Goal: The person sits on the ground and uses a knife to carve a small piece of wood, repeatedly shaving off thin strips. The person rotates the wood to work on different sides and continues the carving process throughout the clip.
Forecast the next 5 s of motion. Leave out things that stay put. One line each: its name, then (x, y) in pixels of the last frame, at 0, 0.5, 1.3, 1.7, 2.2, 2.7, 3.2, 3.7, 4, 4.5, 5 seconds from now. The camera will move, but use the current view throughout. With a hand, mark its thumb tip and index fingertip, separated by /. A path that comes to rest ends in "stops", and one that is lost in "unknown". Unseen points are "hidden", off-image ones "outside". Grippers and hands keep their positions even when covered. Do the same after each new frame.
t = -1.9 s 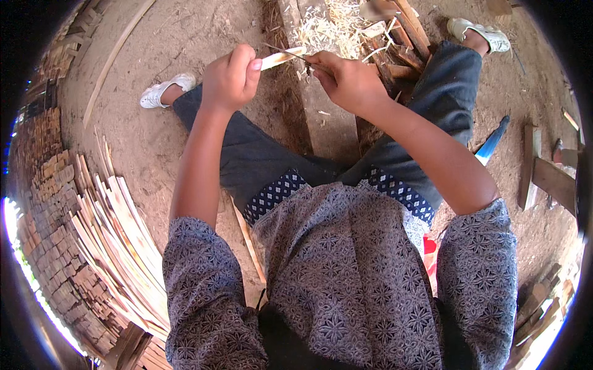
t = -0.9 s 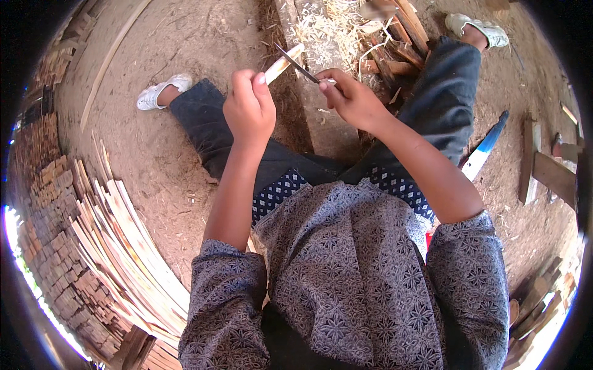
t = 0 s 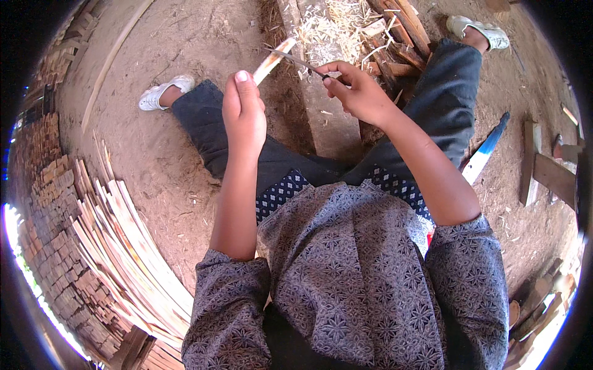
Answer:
small pale wooden stick: (269, 64) (288, 73) (300, 80) (301, 76) (305, 74) (302, 71) (306, 74) (307, 72) (308, 71) (305, 66) (307, 66)
small carving knife: (311, 68) (321, 76) (328, 75) (336, 78) (332, 58) (337, 74) (334, 53) (333, 66) (328, 55) (335, 73) (329, 49)
left hand: (239, 74)/(257, 84) (273, 84)/(278, 89) (316, 103)/(311, 101) (325, 104)/(315, 102) (335, 101)/(323, 97) (332, 101)/(317, 99) (337, 108)/(323, 105) (341, 105)/(325, 100) (337, 107)/(324, 103) (333, 100)/(320, 96) (338, 96)/(324, 92)
right hand: (323, 81)/(317, 73) (331, 87)/(326, 80) (345, 88)/(336, 80) (356, 83)/(354, 76) (343, 62)/(348, 60) (354, 77)/(365, 73) (344, 57)/(356, 58) (347, 67)/(357, 65) (333, 57)/(344, 52) (347, 74)/(364, 73) (333, 50)/(348, 50)

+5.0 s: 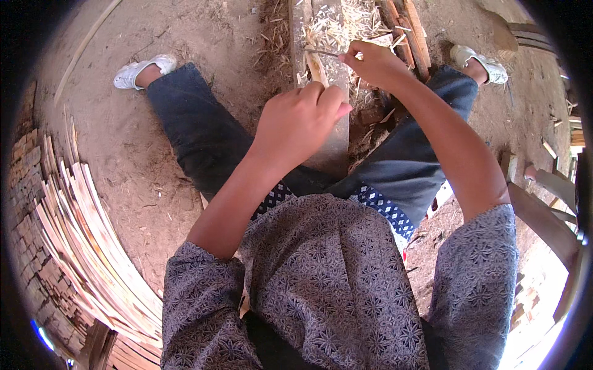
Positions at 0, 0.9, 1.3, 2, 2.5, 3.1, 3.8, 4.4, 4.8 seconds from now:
small pale wooden stick: (318, 72) (316, 68) (315, 68) (312, 67) (314, 64) (315, 66) (316, 67) (296, 39) (303, 39)
small carving knife: (335, 55) (334, 51) (331, 65) (335, 77) (339, 54) (326, 59) (336, 62) (338, 52) (330, 39)
left hand: (343, 111)/(329, 104) (344, 108)/(329, 103) (344, 106)/(329, 102) (334, 98)/(319, 93) (333, 100)/(319, 95) (328, 108)/(316, 102) (324, 110)/(311, 104) (278, 36)/(265, 25) (290, 35)/(281, 17)
right hand: (340, 57)/(353, 60) (339, 56)/(354, 60) (345, 66)/(360, 67) (349, 80)/(363, 84) (344, 58)/(356, 61) (334, 61)/(345, 64) (343, 71)/(352, 74) (341, 78)/(342, 56) (335, 71)/(332, 48)

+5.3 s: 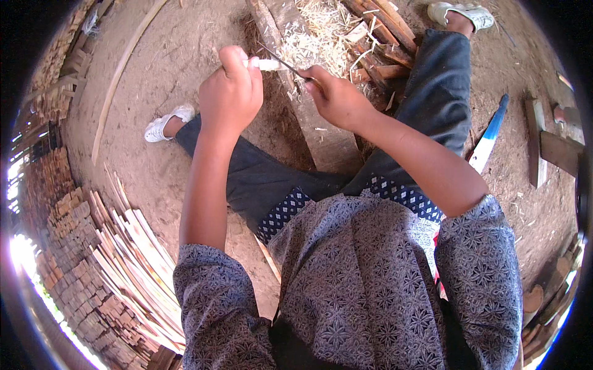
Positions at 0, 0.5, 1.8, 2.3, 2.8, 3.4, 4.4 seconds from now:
small carving knife: (293, 69) (284, 49) (293, 49) (290, 76) (286, 48) (269, 47) (269, 28)
left hand: (253, 62)/(239, 53) (255, 63)/(239, 58) (254, 67)/(238, 59) (244, 72)/(234, 58) (237, 61)/(234, 55) (248, 65)/(245, 58) (251, 63)/(248, 60)
right hand: (306, 84)/(302, 72) (293, 70)/(291, 59) (305, 68)/(304, 55) (302, 95)/(296, 78) (301, 71)/(288, 48) (293, 66)/(279, 48) (298, 68)/(284, 43)

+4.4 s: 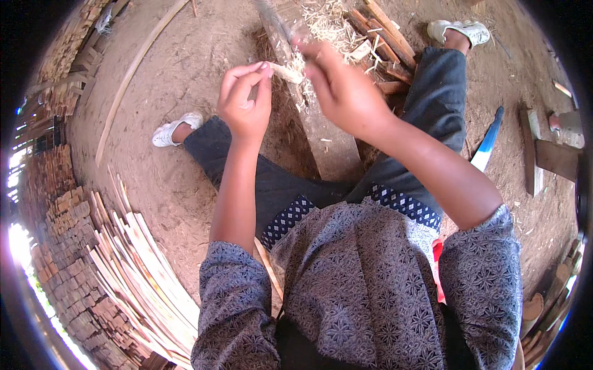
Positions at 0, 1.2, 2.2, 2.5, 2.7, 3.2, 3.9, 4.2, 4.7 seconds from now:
small pale wooden stick: (283, 72) (281, 69) (283, 70) (282, 77) (280, 79) (274, 80) (276, 73) (285, 72) (285, 71)
small carving knife: (290, 41) (296, 71) (325, 90) (307, 85) (339, 79) (336, 100) (335, 99) (314, 52) (311, 82)
left hand: (270, 72)/(268, 68) (269, 74)/(266, 72) (267, 73)/(264, 70) (266, 86)/(261, 82) (260, 90)/(255, 86) (248, 92)/(242, 85) (255, 69)/(250, 62) (263, 65)/(257, 60) (265, 66)/(260, 63)
right hand: (313, 80)/(302, 56) (318, 94)/(306, 72) (336, 103)/(326, 87) (327, 104)/(321, 87) (348, 100)/(342, 85) (353, 116)/(349, 99) (346, 115)/(346, 99) (327, 84)/(324, 62) (320, 92)/(313, 72)

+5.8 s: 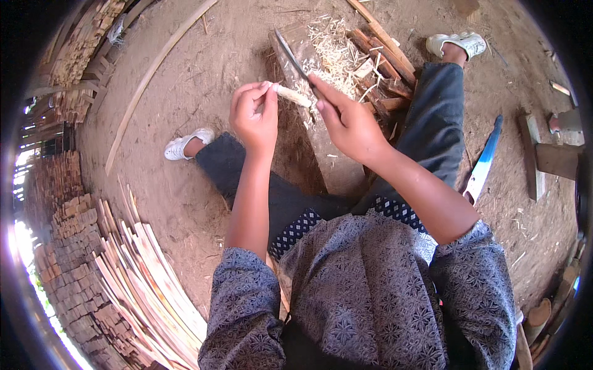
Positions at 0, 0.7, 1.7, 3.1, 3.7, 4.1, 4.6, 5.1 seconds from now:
small carving knife: (305, 76) (321, 75) (312, 100) (309, 100) (317, 100) (334, 111) (308, 101) (289, 75)
right hand: (321, 105)/(313, 80) (335, 102)/(327, 77) (331, 116)/(319, 98) (327, 115)/(314, 93) (332, 123)/(323, 102) (346, 122)/(335, 105) (320, 116)/(312, 97) (308, 104)/(298, 76)

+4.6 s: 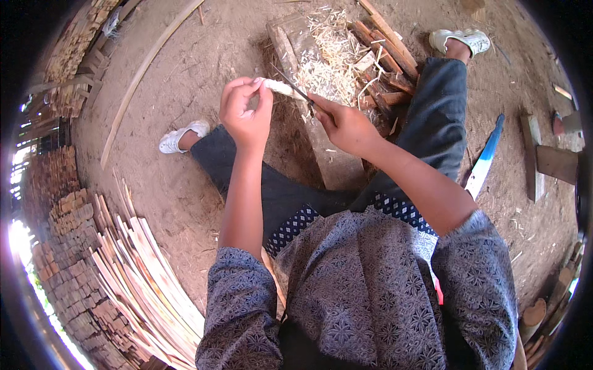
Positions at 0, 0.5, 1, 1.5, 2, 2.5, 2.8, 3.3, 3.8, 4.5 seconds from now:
small pale wooden stick: (282, 88) (283, 89) (280, 90) (287, 92) (291, 91) (283, 88) (284, 88) (275, 75) (290, 89) (301, 88)
small carving knife: (307, 98) (287, 71) (320, 57) (314, 43) (316, 71) (325, 93) (329, 93) (335, 94) (317, 97) (313, 82)
left hand: (265, 82)/(259, 81) (262, 86)/(259, 82) (255, 83)/(251, 80) (265, 85)/(262, 83) (275, 84)/(271, 81) (261, 79)/(256, 70) (262, 80)/(257, 72) (251, 67)/(242, 62) (268, 84)/(263, 74) (284, 85)/(284, 78)
right hand: (319, 114)/(311, 93) (306, 102)/(296, 72) (327, 85)/(323, 54) (319, 74)/(313, 41) (323, 101)/(318, 72) (336, 113)/(332, 94) (335, 110)/(329, 93) (341, 109)/(335, 95) (329, 117)/(323, 96) (326, 102)/(316, 71)

